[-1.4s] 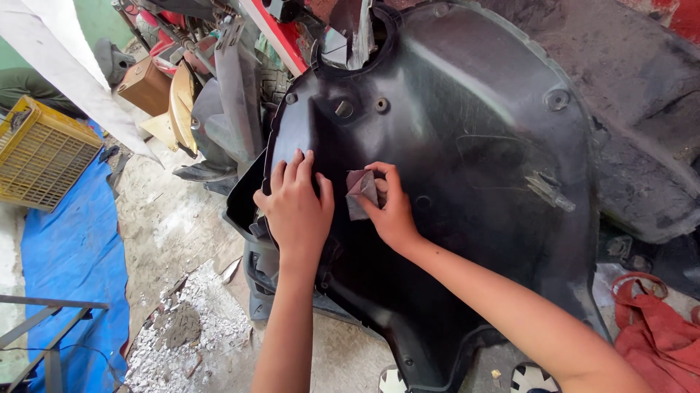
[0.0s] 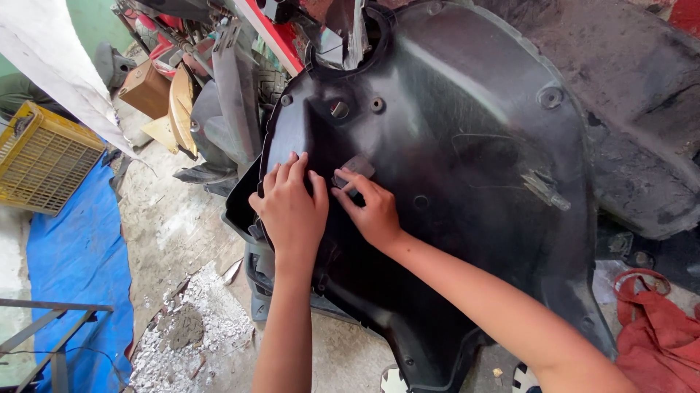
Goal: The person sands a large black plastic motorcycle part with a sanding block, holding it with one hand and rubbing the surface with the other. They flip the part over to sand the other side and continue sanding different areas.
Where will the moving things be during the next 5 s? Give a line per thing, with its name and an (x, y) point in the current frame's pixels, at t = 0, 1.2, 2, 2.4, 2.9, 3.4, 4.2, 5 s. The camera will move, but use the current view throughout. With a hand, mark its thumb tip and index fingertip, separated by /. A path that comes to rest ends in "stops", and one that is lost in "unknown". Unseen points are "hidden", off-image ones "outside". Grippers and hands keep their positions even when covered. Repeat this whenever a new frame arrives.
small grey sanding block: (354, 175) (359, 173) (350, 196) (348, 217) (339, 239) (368, 216) (382, 223) (403, 215)
right hand: (337, 190)/(343, 173) (352, 194)/(347, 168) (345, 214)/(340, 188) (350, 237)/(341, 213) (344, 256)/(332, 236) (362, 243)/(361, 221) (375, 251)/(369, 231) (396, 243)/(389, 227)

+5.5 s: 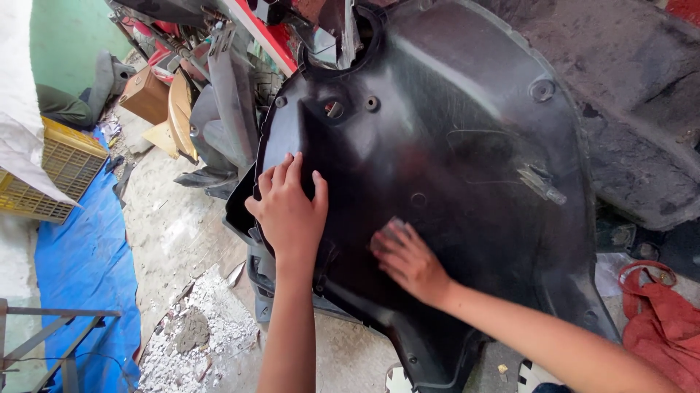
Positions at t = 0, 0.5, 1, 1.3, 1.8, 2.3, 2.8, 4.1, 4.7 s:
small grey sanding block: (389, 236) (400, 236) (420, 202) (416, 233) (437, 196) (465, 174) (469, 191) (467, 190) (473, 148)
right hand: (387, 268)/(379, 253) (396, 265)/(390, 251) (417, 235)/(404, 227) (419, 260)/(405, 244) (440, 235)/(423, 220) (457, 209)/(443, 189) (468, 226)/(454, 199) (468, 234)/(449, 208) (466, 186)/(454, 158)

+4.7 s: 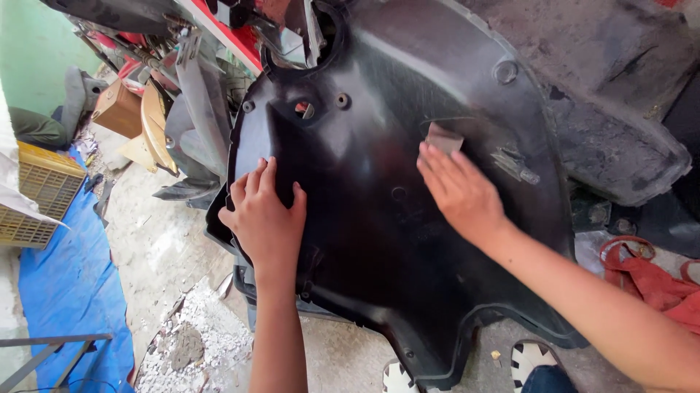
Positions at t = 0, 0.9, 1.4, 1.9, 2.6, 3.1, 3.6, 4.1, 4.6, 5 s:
large black plastic motorcycle panel: (413, 184) (412, 182) (411, 182) (410, 184) (410, 182) (408, 184) (408, 184) (411, 188) (413, 203) (414, 206)
small grey sanding block: (443, 141) (434, 114) (427, 95) (417, 92) (404, 53) (371, 153) (372, 157) (422, 130) (502, 86) (523, 93)
left hand: (294, 185)/(269, 159) (296, 184)/(269, 158) (295, 185)/(270, 160) (294, 186)/(270, 160) (294, 186)/(269, 161) (295, 187)/(270, 162) (295, 188)/(269, 162) (297, 186)/(272, 162) (296, 180)/(275, 158) (310, 159)/(283, 139)
right hand: (439, 179)/(425, 151) (428, 153)/(411, 124) (420, 122)/(416, 92) (422, 120)/(408, 86) (394, 101)/(380, 64) (383, 136)/(382, 106) (388, 161)/(370, 141) (514, 27)/(511, 25) (474, 82)/(467, 89) (491, 89)/(500, 103)

